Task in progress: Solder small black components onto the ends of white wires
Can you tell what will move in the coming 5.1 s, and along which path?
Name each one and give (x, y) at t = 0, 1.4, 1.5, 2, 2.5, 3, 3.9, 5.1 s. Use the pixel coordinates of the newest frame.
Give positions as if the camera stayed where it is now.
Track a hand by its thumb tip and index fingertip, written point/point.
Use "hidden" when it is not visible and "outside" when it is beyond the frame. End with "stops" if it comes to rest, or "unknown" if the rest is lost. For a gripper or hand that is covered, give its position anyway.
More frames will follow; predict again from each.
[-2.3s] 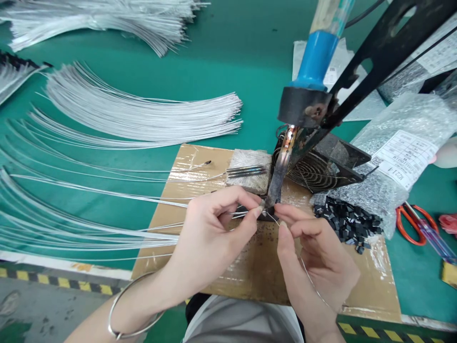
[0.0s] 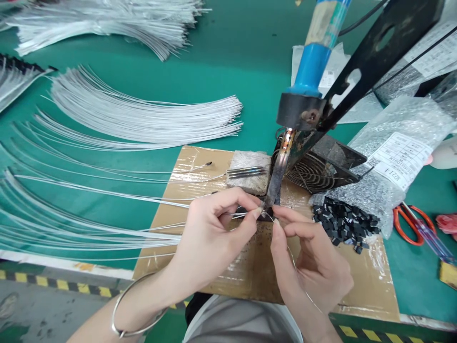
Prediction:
thin solder wire: (295, 266) (292, 266) (292, 266) (291, 266) (290, 266) (291, 268) (353, 274) (343, 269)
white wire pair: (137, 197) (136, 199) (136, 199) (136, 199) (135, 199) (135, 199) (77, 178) hidden
small black component: (269, 212) (269, 214) (269, 214) (268, 214) (268, 214) (267, 215) (181, 170) hidden
left hand: (258, 210)/(262, 219) (257, 211)/(262, 220) (257, 212)/(262, 219) (257, 213)/(262, 220) (256, 213)/(261, 220) (256, 213)/(260, 221) (186, 189)/(190, 187) unknown
right hand: (274, 231)/(277, 237) (274, 226)/(275, 235) (275, 226)/(275, 235) (273, 229)/(274, 233) (273, 228)/(274, 232) (273, 227)/(273, 235) (321, 225)/(331, 235) (314, 225)/(325, 233)

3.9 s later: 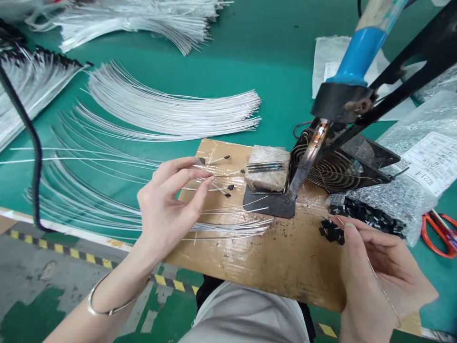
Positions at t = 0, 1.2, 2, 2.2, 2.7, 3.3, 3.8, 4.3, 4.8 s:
thin solder wire: (376, 276) (364, 270) (374, 276) (378, 254) (370, 251) (381, 260) (373, 287) (357, 292) (374, 291)
white wire pair: (118, 162) hidden (130, 177) stops
small black component: (202, 161) hidden (228, 185) stops
white wire pair: hidden hidden hidden hidden (131, 193) (140, 218) (146, 220) (141, 221) (141, 221)
right hand: (341, 225)/(352, 235) (333, 224)/(344, 233) (350, 225)/(356, 232) (409, 245)/(360, 235) (400, 245)/(353, 235) (393, 243)/(357, 237) (349, 235)/(335, 232) (330, 229)/(328, 228) (335, 234)/(336, 233)

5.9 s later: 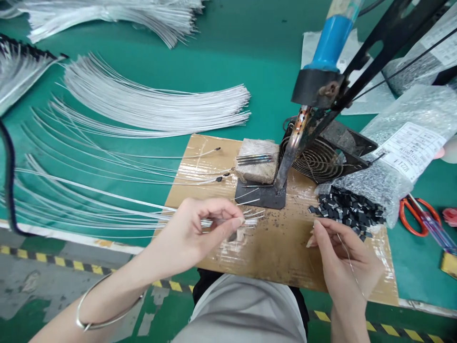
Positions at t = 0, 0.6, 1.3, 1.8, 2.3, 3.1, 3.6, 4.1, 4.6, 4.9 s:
thin solder wire: (351, 263) (336, 254) (321, 249) (310, 246) (311, 246) (303, 247) (306, 245) (309, 242) stops
white wire pair: (129, 199) (138, 197) (150, 190) (157, 187) (159, 185) (160, 181) (162, 178) (164, 175) (163, 172) (160, 172)
small black component: (315, 225) (300, 221) (282, 219) (272, 216) (272, 217) (272, 204) (276, 196) (278, 192) stops
left hand: (241, 220)/(241, 233) (253, 213)/(251, 221) (256, 210)/(254, 221) (264, 213)/(265, 224) (268, 213)/(270, 226) (267, 201)/(267, 209) (268, 195)/(267, 202) (266, 190)/(268, 197) stops
right hand: (315, 224)/(317, 219) (305, 219)/(302, 216) (285, 218)/(282, 213) (277, 215)/(271, 207) (280, 215)/(272, 209) (292, 221)/(292, 231) (289, 214)/(291, 224) (291, 208)/(293, 221) stops

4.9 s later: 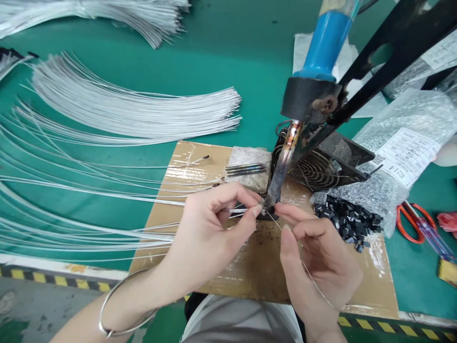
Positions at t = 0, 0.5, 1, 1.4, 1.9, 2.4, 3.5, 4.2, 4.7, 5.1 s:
right hand: (284, 228)/(288, 243) (285, 229)/(288, 243) (283, 229)/(285, 242) (284, 229)/(285, 242) (281, 229)/(284, 240) (281, 228)/(283, 240) (278, 231)/(282, 241) (274, 235)/(280, 240) (273, 233)/(279, 236) (273, 233)/(278, 235)

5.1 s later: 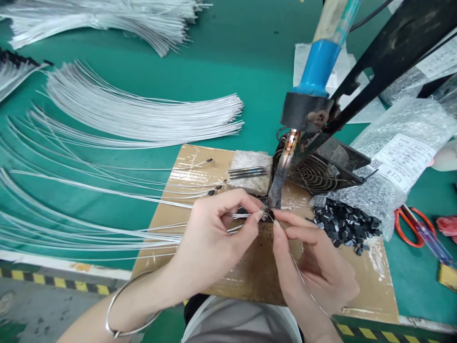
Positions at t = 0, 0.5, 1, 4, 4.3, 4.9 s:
thin solder wire: (298, 270) (298, 271) (298, 271) hidden (364, 285) (348, 285)
white wire pair: (136, 196) (136, 197) (134, 197) (102, 188) stops
small black component: (270, 215) (270, 216) (269, 216) (216, 188) stops
white wire pair: hidden hidden hidden (84, 246) (81, 244) (110, 231)
left hand: (257, 212)/(262, 220) (258, 214)/(263, 222) (257, 215)/(262, 223) (202, 239)/(208, 247) (202, 239)/(211, 235) (224, 255)/(236, 257)

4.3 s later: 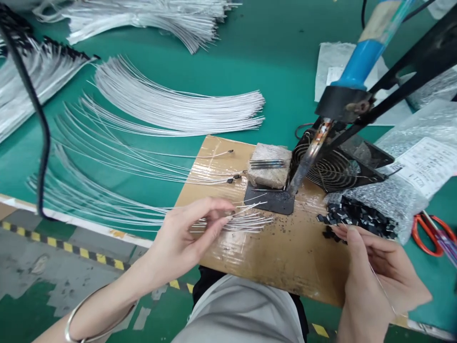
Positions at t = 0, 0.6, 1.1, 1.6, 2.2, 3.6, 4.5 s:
thin solder wire: (376, 276) (358, 279) (348, 279) (349, 272) (327, 273) (325, 266) (328, 263)
white wire pair: (136, 205) (158, 197) (159, 197) (152, 199) (158, 197) (163, 197) (171, 197)
small black component: hidden (326, 216) (320, 219) (323, 217) (285, 240) (286, 232) (287, 229)
left hand: (224, 218)/(233, 215) (244, 234)/(255, 237) (255, 227)/(259, 234) (257, 225)/(254, 238) (258, 224)/(256, 237) (266, 222)/(266, 232) (269, 220)/(268, 232)
right hand: (348, 225)/(356, 236) (324, 217)/(325, 217) (323, 220)/(323, 220) (326, 220)/(323, 214) (288, 235)/(285, 236) (286, 228)/(285, 228) (291, 223)/(287, 225)

